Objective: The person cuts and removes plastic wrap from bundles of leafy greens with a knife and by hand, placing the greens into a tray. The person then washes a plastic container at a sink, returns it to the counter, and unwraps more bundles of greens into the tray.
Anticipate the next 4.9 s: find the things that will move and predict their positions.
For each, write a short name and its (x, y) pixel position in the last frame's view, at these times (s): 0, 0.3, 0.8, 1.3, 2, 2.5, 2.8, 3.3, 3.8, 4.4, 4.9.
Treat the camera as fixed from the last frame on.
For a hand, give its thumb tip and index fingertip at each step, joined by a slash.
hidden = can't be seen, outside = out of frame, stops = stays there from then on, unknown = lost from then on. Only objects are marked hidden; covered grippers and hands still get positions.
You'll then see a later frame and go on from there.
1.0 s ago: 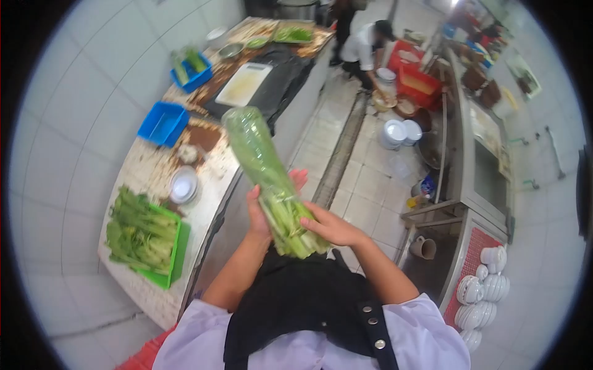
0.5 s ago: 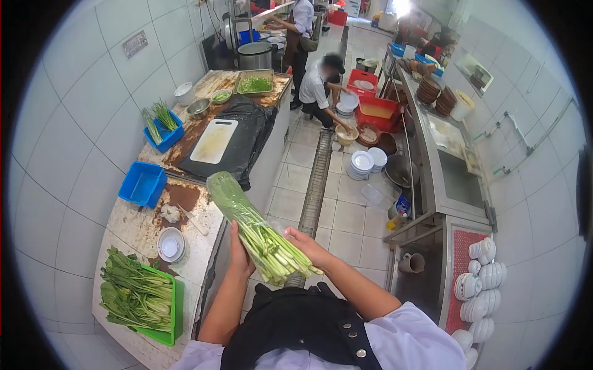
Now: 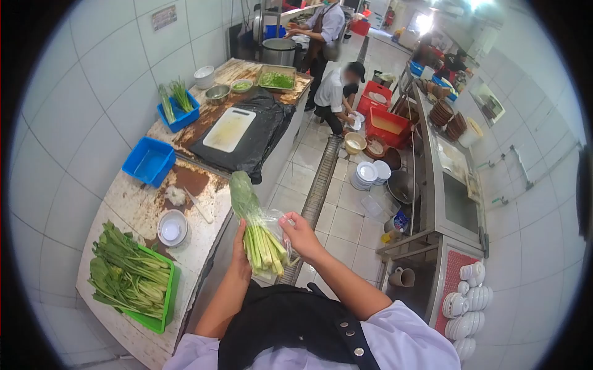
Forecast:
bundle of leafy greens: (255, 227) (243, 229) (237, 230) (224, 230) (217, 238) (227, 248) (243, 238) (231, 217) (232, 206) (185, 217) (176, 204)
clear plastic wrap sleeve: (254, 211) (238, 215) (229, 213) (217, 208) (208, 219) (226, 216) (241, 201) (209, 193) (218, 182) (169, 202) (154, 196)
left hand: (242, 218)/(263, 218) (228, 223)/(250, 221) (215, 221)/(243, 215) (195, 218)/(226, 199) (193, 230)/(217, 210) (202, 236)/(225, 226) (221, 228)/(258, 221) (238, 221)/(241, 211) (213, 216)/(229, 203) (170, 222)/(167, 220) (132, 206)/(132, 204)
right hand: (279, 220)/(279, 222) (270, 223)/(270, 224) (274, 220)/(269, 227) (269, 218)/(276, 213) (276, 236)/(273, 240) (266, 218)/(265, 224) (266, 182)/(266, 181) (251, 250)/(243, 212) (245, 238)/(234, 219) (207, 233)/(195, 233) (200, 208)/(191, 222)

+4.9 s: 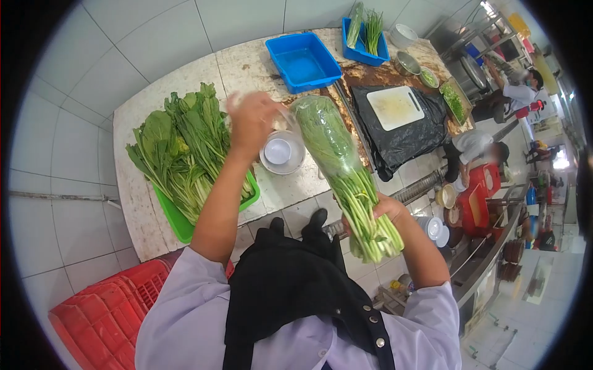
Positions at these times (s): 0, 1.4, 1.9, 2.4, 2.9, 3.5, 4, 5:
bundle of leafy greens: (346, 176) (360, 118) (268, 114) (166, 151) (127, 183) (160, 155) (165, 156) (171, 135)
clear plastic wrap sleeve: (324, 137) (339, 68) (208, 73) (166, 77) (358, 41) (191, 193) (200, 195) (245, 165)
left hand: (275, 112)/(277, 111) (346, 45)/(324, 36) (302, 121)/(277, 108) (187, 172)/(168, 141) (145, 201)/(144, 181) (169, 164)/(149, 164) (172, 179)/(147, 178) (247, 182)/(248, 156)
right hand: (376, 217)/(343, 206) (365, 162)/(349, 143) (294, 146)/(280, 107) (173, 25)/(159, 41) outside (188, 196)/(200, 178) (202, 194)/(206, 173) (243, 146)/(234, 137)

